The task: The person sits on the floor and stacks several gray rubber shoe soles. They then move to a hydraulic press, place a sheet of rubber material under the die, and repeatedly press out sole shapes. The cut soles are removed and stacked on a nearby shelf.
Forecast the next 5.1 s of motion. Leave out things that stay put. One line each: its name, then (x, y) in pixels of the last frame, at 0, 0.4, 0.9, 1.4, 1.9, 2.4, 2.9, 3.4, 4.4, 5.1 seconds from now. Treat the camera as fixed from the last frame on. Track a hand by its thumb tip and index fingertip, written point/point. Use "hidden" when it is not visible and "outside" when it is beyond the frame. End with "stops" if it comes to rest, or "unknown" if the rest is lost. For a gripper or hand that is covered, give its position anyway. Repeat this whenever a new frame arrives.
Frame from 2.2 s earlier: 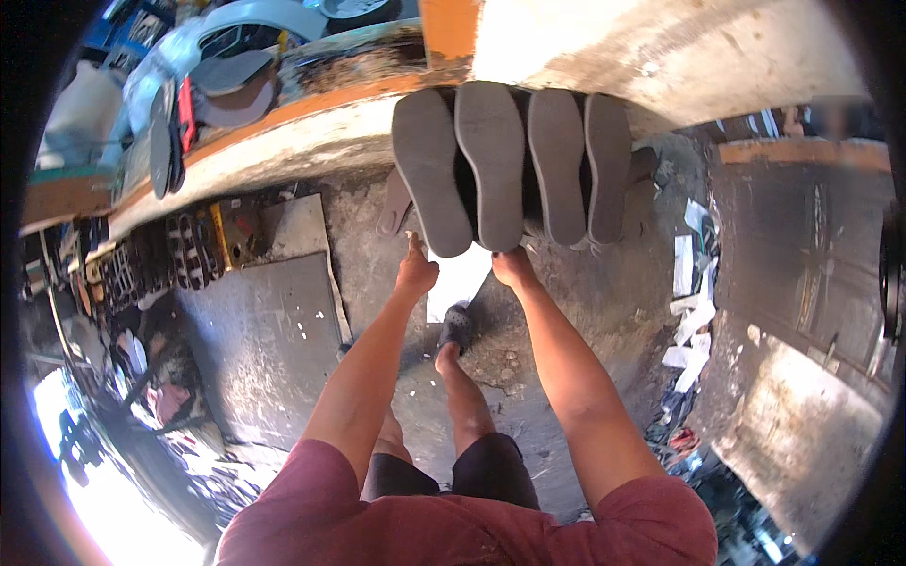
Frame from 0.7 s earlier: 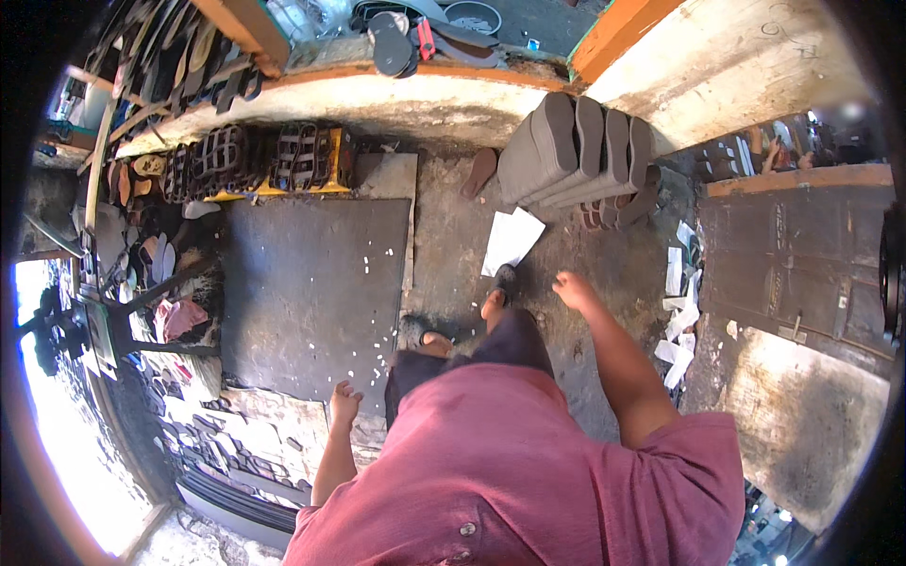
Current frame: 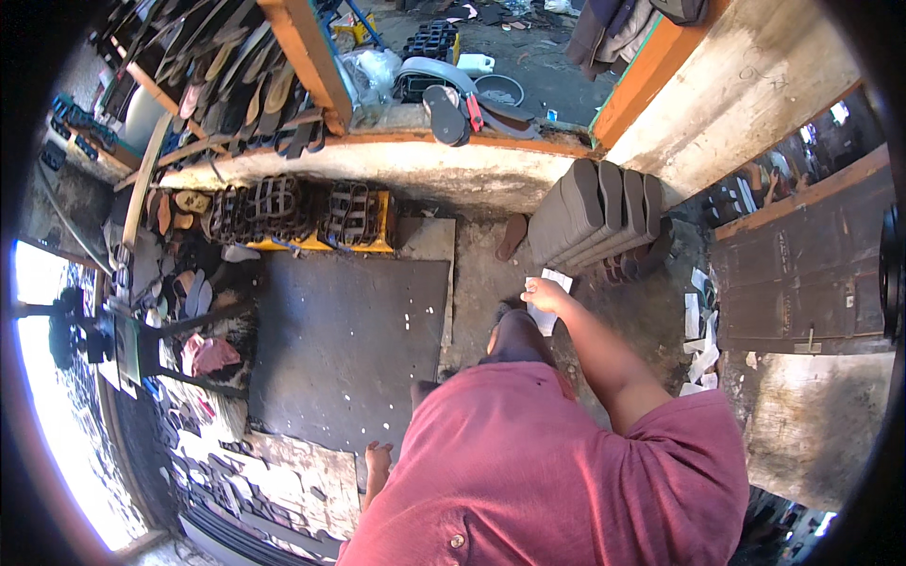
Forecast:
brown-gray rubber sole: (511, 236) (511, 236) (514, 237) (483, 223) (486, 106) (490, 102) (476, 126) (487, 130) (508, 120) hidden
red utility knife: (474, 113) (474, 113) (474, 113) (474, 113) (474, 113) (467, 117) (440, 128) stops
small pile of dark and cream soles: (446, 115) (446, 115) (446, 115) (446, 115) (446, 115) (432, 121) (415, 119) (413, 115) stops
left hand: (391, 445)/(379, 440) (366, 368)/(357, 362) (350, 382)/(345, 374) (376, 338)/(366, 332) (409, 253)/(392, 246) (474, 142)/(466, 126) (436, 148)/(436, 134) (428, 154)/(432, 135) (374, 448)/(361, 456) (328, 476)/(330, 482)
right hand: (519, 297)/(526, 287) (504, 271)/(513, 267) (492, 261)/(511, 245) (493, 266)/(501, 241) (508, 125)/(509, 106) (507, 127)/(512, 103) (510, 151)/(498, 117) (520, 154)/(507, 120) (514, 259)/(517, 246) (185, 283)/(191, 272)

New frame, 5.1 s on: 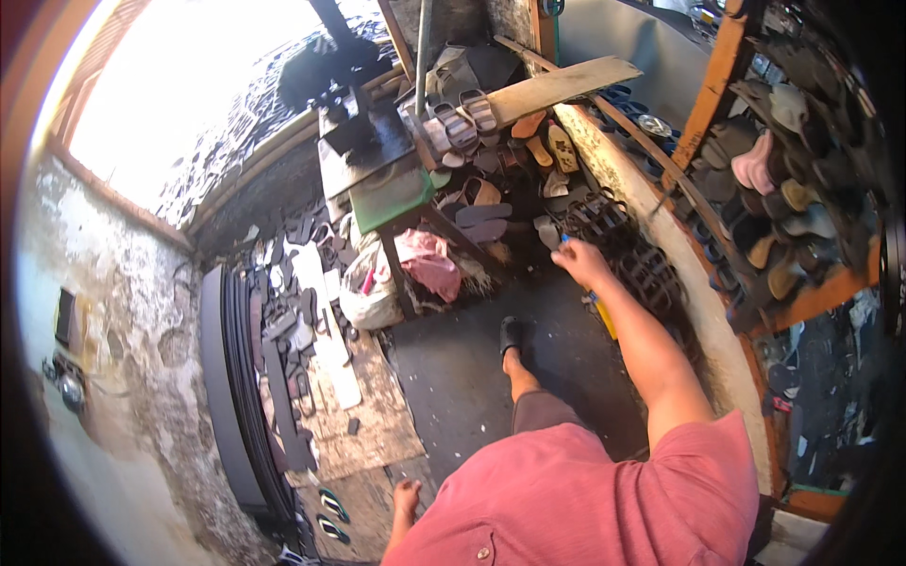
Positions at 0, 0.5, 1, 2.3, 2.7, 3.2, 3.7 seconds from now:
sole-shaped metal cutting die: (449, 132) (443, 133) (541, 217) (590, 375) (469, 138) (452, 136) (447, 142)
sole-shaped metal cutting die: (478, 115) (475, 118) (567, 227) (621, 369) (493, 125) (446, 120) (436, 129)
left hand: (421, 482)/(411, 480) (368, 438)/(362, 439) (338, 339)/(336, 336) (372, 396)/(370, 385) (392, 396)/(386, 395) (408, 447)/(401, 454) (428, 459)/(431, 469)
right hand: (553, 258)/(563, 252) (467, 131)/(471, 129) (552, 242)/(554, 247) (598, 390)/(608, 389) (495, 157)/(502, 141) (486, 122)/(497, 118) (417, 304)/(417, 296)

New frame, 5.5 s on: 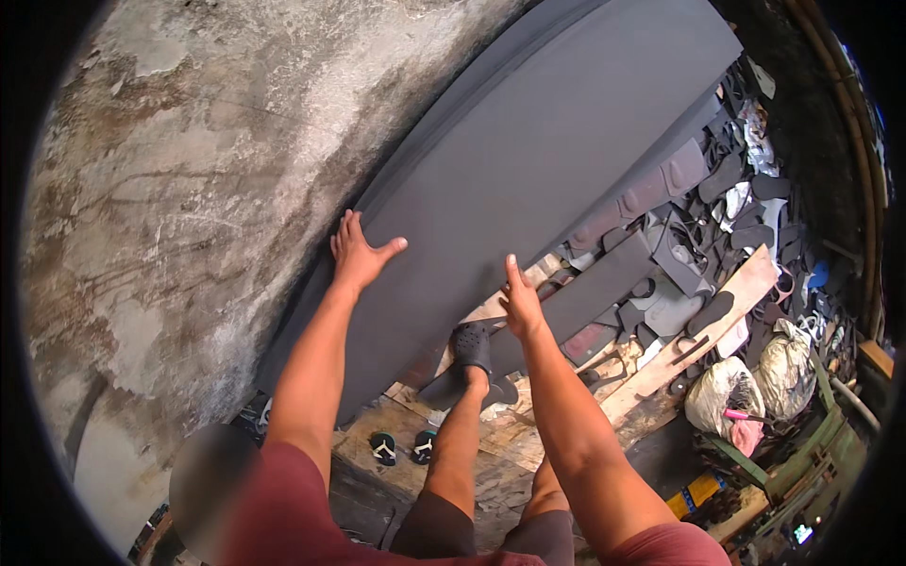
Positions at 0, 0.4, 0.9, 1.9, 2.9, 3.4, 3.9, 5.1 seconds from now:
bundle of long gray rubber sheets: (517, 184) (516, 181) (553, 236) (570, 227) (662, 391) (694, 447) (739, 429) (715, 173)
long gray rubber sheet: hidden (475, 172) (475, 172) (475, 172) (475, 172) (475, 172) (475, 172) (440, 210)
left hand: (404, 243)/(352, 210) (423, 314)/(390, 264) (400, 413)/(376, 361) (371, 420)/(350, 388) (359, 508)/(344, 489) (473, 536)/(474, 522) (508, 527)/(517, 510) (418, 315)/(410, 275)
right hand: (508, 264)/(508, 272) (536, 256)/(512, 264) (560, 234)/(543, 227) (614, 151)/(682, 164) (684, 318)/(708, 318) (758, 347)/(758, 344) (782, 340)/(784, 340) (579, 448)/(588, 436)

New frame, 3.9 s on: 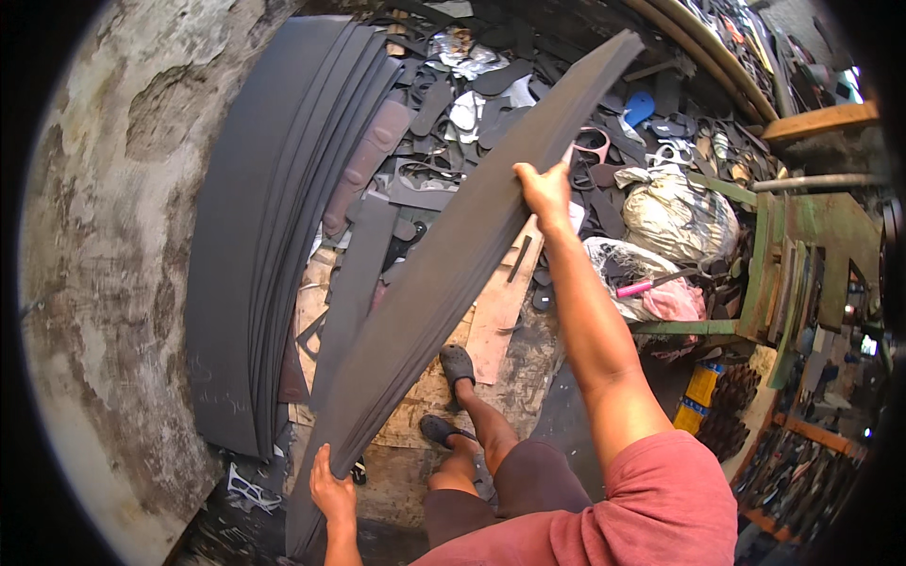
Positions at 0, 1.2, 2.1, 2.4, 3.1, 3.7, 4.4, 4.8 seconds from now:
sole-shaped metal cutting die: hidden hidden hidden hidden (804, 307) (804, 307) (785, 391) (771, 441)
sole-shaped metal cutting die: hidden hidden hidden hidden (806, 312) (806, 312) (784, 394) (767, 452)
bundle of long gray rubber sheets: (453, 269) (474, 109) stops
long gray rubber sheet: (243, 219) (235, 255) (312, 452) (385, 538) (664, 461) (746, 346) (760, 316) (771, 312)
left hand: (344, 477)/(325, 448) (258, 335)/(237, 306) outside outside outside/(250, 542) (644, 370)/(639, 347) (723, 342)/(714, 328) (714, 326)/(705, 316)
right hand: (518, 168)/(543, 169) (416, 395)/(427, 382) (348, 373)/(352, 350) (523, 419)/(512, 393) (746, 477)/(750, 463) (796, 373)/(794, 357) (764, 389)/(759, 391) (742, 450)/(735, 455)

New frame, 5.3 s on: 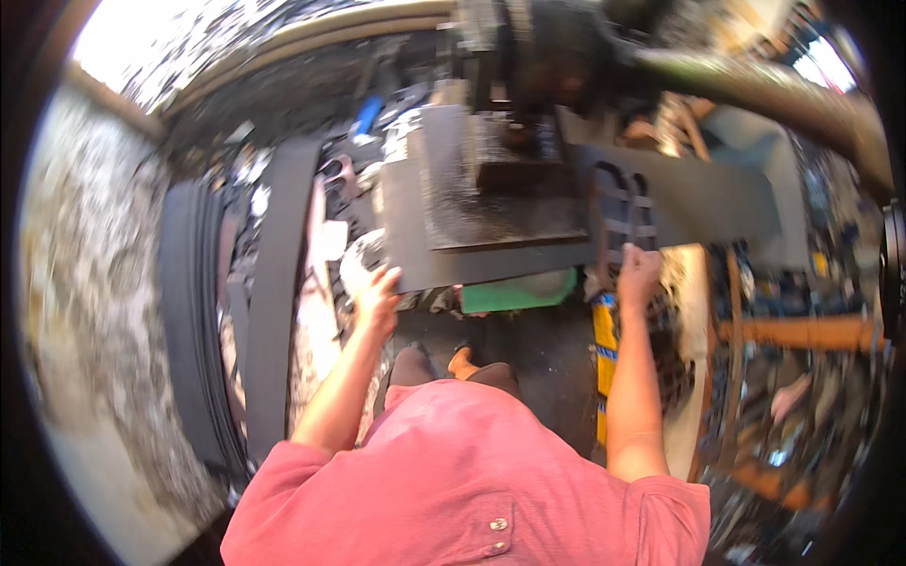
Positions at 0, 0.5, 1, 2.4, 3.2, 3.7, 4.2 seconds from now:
sole-shaped metal cutting die: (613, 209) (602, 194) (600, 196) (382, 232) (421, 228) (424, 231) (472, 254)
sole-shaped metal cutting die: (641, 212) (627, 188) (626, 200) stops
long gray rubber sheet: (587, 212) (582, 214) (583, 228) (567, 245) (562, 231) (562, 237) (604, 213)
left hand: (392, 272)/(384, 264) (407, 254)/(407, 248) (407, 252)/(404, 244) (404, 242)/(409, 238) (433, 221)/(419, 197) (429, 223)/(421, 198) (411, 217)/(400, 201)
right hand: (627, 248)/(629, 252) (619, 219)/(627, 215) (595, 257)/(611, 241) (414, 296)/(432, 291) (446, 298)/(483, 269) (447, 297)/(480, 267) (500, 277)/(536, 252)

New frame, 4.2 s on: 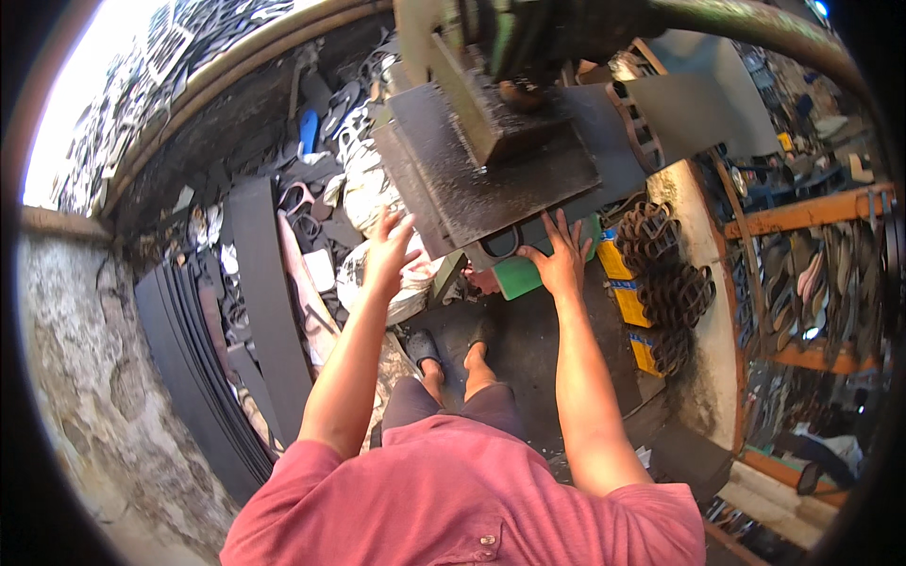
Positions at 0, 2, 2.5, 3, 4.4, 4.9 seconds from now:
sole-shaped metal cutting die: (495, 238) hidden (420, 236) (580, 201) (440, 242) (454, 244)
long gray rubber sheet: (606, 156) (619, 164) (619, 164) (619, 164) (588, 193) (596, 187)
left hand: (409, 220)/(386, 206) (514, 213)/(485, 199) (432, 215)/(373, 223) (512, 265)/(451, 221) (430, 274)/(432, 267) (439, 264)/(439, 257)

